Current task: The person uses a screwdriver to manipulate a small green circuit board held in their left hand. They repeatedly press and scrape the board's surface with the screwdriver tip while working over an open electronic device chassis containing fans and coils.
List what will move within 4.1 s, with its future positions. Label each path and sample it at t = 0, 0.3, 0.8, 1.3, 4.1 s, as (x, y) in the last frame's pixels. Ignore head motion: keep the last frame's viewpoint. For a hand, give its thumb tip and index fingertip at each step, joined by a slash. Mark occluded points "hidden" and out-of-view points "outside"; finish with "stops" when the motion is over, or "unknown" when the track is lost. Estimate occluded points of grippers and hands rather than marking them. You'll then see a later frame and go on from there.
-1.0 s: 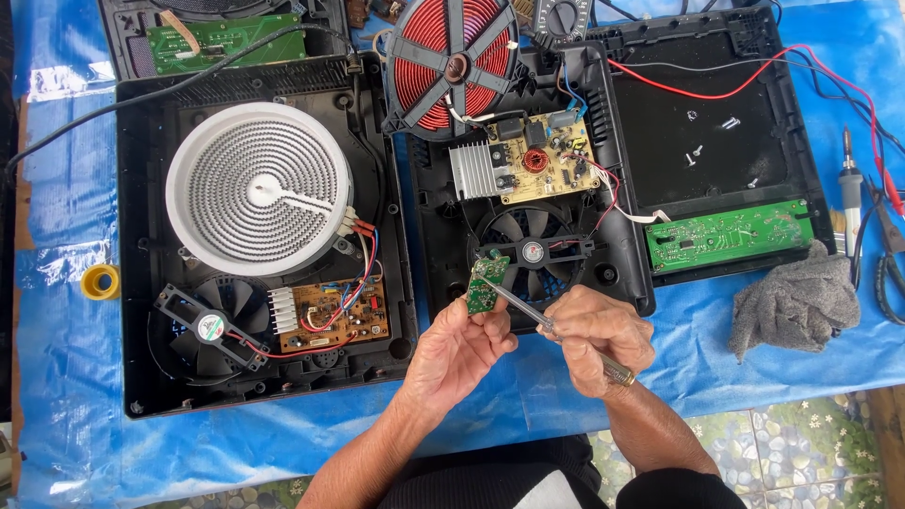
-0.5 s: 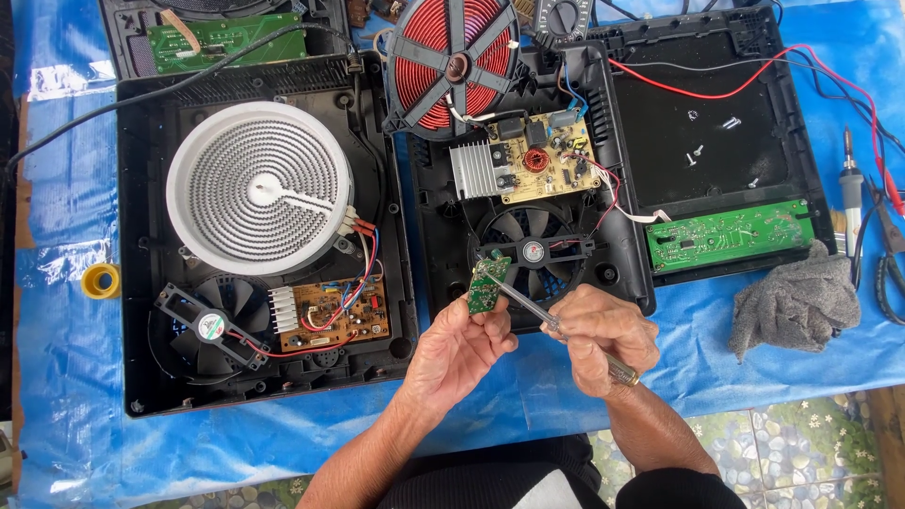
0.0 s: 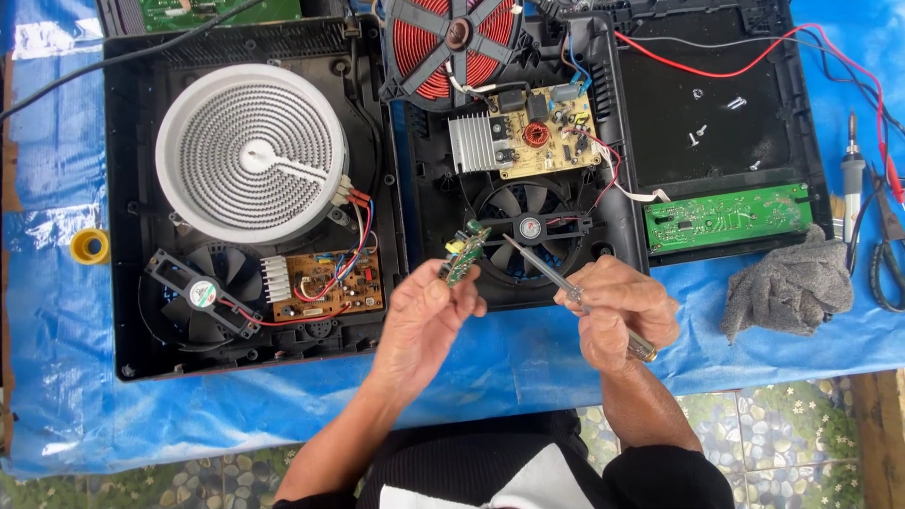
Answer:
small green circuit board: (462, 252) (372, 216) (434, 217) (440, 224) (439, 227)
clear-handled screwdriver: (580, 297) (569, 293) (593, 267) (579, 266) (618, 334)
left hand: (441, 285)/(463, 265) (364, 259)/(346, 217) (422, 234)/(413, 210) (429, 242)/(420, 215) unknown
right hand: (592, 307)/(584, 301) (573, 297)/(569, 291) (626, 262)/(593, 266) (586, 259)/(573, 262) (618, 320)/(619, 327)

